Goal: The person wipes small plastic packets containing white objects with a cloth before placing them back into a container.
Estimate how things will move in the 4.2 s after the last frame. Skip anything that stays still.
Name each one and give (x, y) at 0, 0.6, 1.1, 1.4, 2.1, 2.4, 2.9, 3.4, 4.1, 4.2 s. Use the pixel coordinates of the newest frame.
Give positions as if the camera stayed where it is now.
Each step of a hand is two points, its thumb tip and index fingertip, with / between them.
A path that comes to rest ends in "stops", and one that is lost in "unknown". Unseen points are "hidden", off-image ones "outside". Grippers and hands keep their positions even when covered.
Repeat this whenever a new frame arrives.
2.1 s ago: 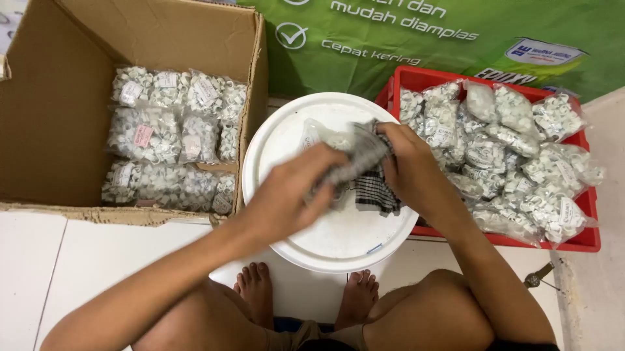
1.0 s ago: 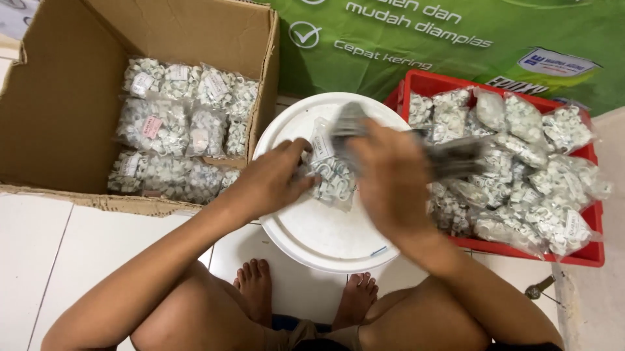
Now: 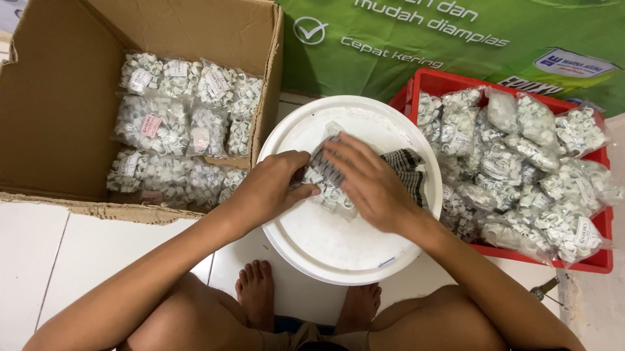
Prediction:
grey checkered cloth: (373, 174) (369, 181) (394, 157) (365, 186) (359, 186) (355, 223) (324, 206) (345, 254) (351, 246) (346, 247)
clear packet of white clips: (330, 177) (334, 179) (342, 179) (339, 172) (341, 170) (340, 173) stops
left hand: (309, 192)/(309, 170) (304, 194)/(305, 170) (308, 187)/(308, 179) (298, 193)/(302, 185) (323, 139)/(331, 130) (328, 146)/(327, 138) (319, 144)/(320, 145) (318, 140)/(317, 142) (322, 139)/(324, 136) (324, 138)/(327, 125)
right hand: (343, 178)/(320, 155) (333, 189)/(311, 167) (347, 171)/(327, 150) (332, 205)/(311, 175) (325, 206)/(305, 181) (325, 256)/(300, 244) (321, 200)/(301, 178) (330, 254)/(301, 243) (349, 267)/(322, 255) (347, 265)/(326, 249)

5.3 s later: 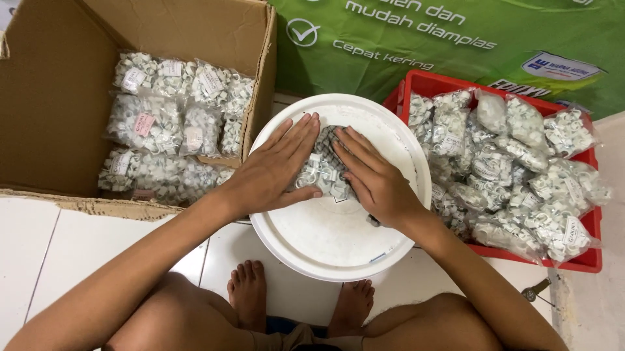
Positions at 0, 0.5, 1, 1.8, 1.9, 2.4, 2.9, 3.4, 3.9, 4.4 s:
grey checkered cloth: (344, 164) (356, 209) (344, 180) (314, 171) (312, 198) (309, 169) (304, 196) (316, 159) (308, 215) (353, 182)
left hand: (323, 197)/(322, 127) (318, 194)/(324, 128) (320, 196)/(308, 114) (292, 137)/(288, 132) (292, 138)/(289, 134) (283, 133)/(288, 135) (291, 133)/(291, 133) (294, 133)/(295, 128) (285, 133)/(288, 131) (290, 124)/(291, 126)
right hand: (345, 171)/(329, 144) (363, 237)/(337, 207) (354, 199)/(333, 173) (315, 183)/(291, 175) (295, 217)/(276, 216) (299, 162)/(283, 152) (298, 221)/(272, 198) (333, 152)/(303, 132) (290, 227)/(270, 218) (353, 190)/(325, 171)

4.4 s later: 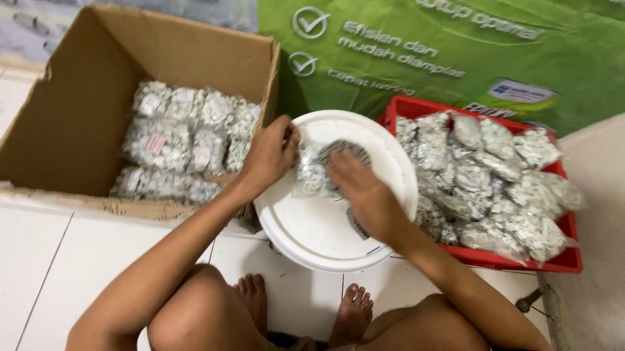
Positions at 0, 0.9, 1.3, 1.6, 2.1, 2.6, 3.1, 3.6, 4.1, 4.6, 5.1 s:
grey checkered cloth: (350, 177) (418, 174) (390, 161) (355, 175) (358, 189) (354, 190) (347, 191) (349, 196) (359, 184) (359, 170) (336, 175)
clear packet of white clips: (327, 171) (342, 169) (342, 175) (340, 176) (342, 171) (342, 171) (342, 172) (340, 169) (335, 173) (334, 176) (330, 176)
left hand: (296, 133)/(296, 135) (339, 214)/(344, 208) (334, 204)/(333, 158) (328, 208)/(316, 171) (329, 206)/(316, 162) (336, 212)/(317, 163) (328, 212)/(317, 166) (322, 207)/(314, 166) (324, 207)/(315, 167) (320, 208)/(315, 168) (317, 212)/(313, 169)
right hand: (349, 185)/(326, 168) (436, 157)/(435, 130) (407, 151)/(401, 126) (331, 195)/(317, 176) (333, 205)/(324, 189) (337, 203)/(329, 190) (330, 204)/(323, 190) (326, 204)/(324, 194) (343, 180)/(343, 168) (346, 167)/(345, 157) (326, 176)/(325, 166)

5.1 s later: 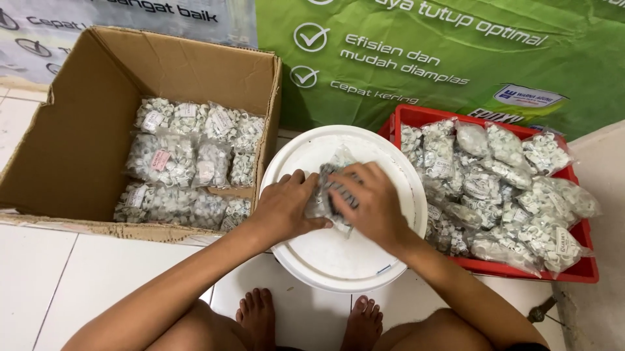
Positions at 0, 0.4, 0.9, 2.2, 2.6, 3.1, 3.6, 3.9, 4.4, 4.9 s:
grey checkered cloth: (342, 190) (340, 192) (342, 190) (347, 168) (365, 152) (353, 173) (335, 218) (365, 168) (341, 213) (356, 214)
clear packet of white clips: (336, 190) (335, 191) (337, 191) (338, 192) (343, 187) (337, 192) (340, 182) (335, 185) (340, 180) (339, 177)
left hand: (324, 227)/(318, 183) (320, 229)/(315, 183) (312, 201)/(315, 178) (301, 205)/(299, 177) (299, 206)/(296, 175) (294, 209)/(296, 177) (292, 212)/(296, 177) (292, 211)/(304, 186) (295, 210)/(307, 188) (295, 208)/(313, 184)
right hand: (332, 190)/(330, 181) (335, 193)/(331, 183) (336, 188)/(331, 179) (329, 169)/(330, 157) (359, 151)/(359, 145) (341, 174)/(340, 165) (312, 218)/(315, 213) (356, 164)/(358, 158) (320, 219)/(322, 210) (333, 220)/(333, 211)

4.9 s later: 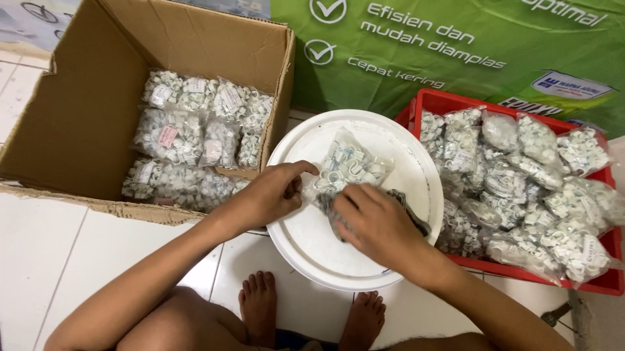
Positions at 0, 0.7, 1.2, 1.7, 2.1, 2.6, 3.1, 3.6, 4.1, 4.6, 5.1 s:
grey checkered cloth: (363, 213) (392, 153) (361, 233) (362, 199) (364, 195) (352, 187) (364, 176) (349, 182) (339, 184) (362, 170) (362, 165)
clear packet of white clips: (348, 170) (352, 181) (344, 184) (337, 186) (337, 184) (335, 181) (340, 183) (337, 186) (338, 185) (345, 187) (344, 187)
left hand: (298, 201)/(319, 176) (345, 212)/(334, 164) (320, 205)/(328, 159) (322, 205)/(329, 159) (320, 202)/(328, 160) (317, 209)/(326, 167) (320, 207)/(325, 164) (324, 209)/(324, 176) (320, 212)/(319, 180) (316, 212)/(318, 173) (299, 195)/(313, 174)
right hand: (338, 217)/(338, 207) (383, 139)/(385, 126) (372, 250)/(353, 220) (363, 214)/(361, 194) (357, 196)/(353, 164) (352, 176)/(351, 153) (381, 184)/(356, 151) (355, 189)/(334, 168) (350, 190)/(327, 172) (375, 169)/(355, 146) (374, 166)/(356, 148)

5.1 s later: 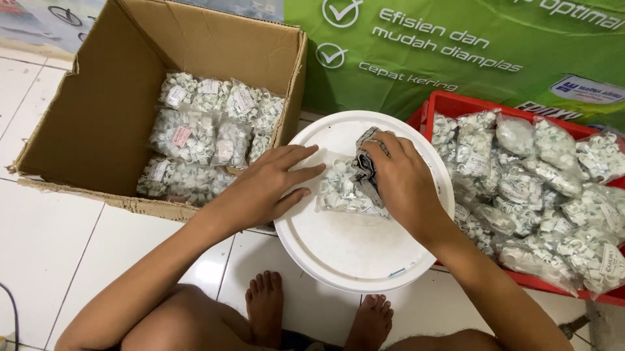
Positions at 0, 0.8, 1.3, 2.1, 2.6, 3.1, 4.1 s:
grey checkered cloth: (371, 166) (325, 200) (325, 201) (347, 226) (322, 204) (326, 181) (321, 210)
left hand: (307, 193)/(322, 173) (306, 191)/(311, 170) (301, 188)/(304, 158) (301, 187)/(307, 156) stops
right hand: (383, 166)/(365, 148) (341, 217)/(314, 198) (328, 213)/(309, 203) (335, 223)/(313, 206) (325, 230)/(311, 215) (310, 208)/(303, 196) (328, 222)/(308, 215)

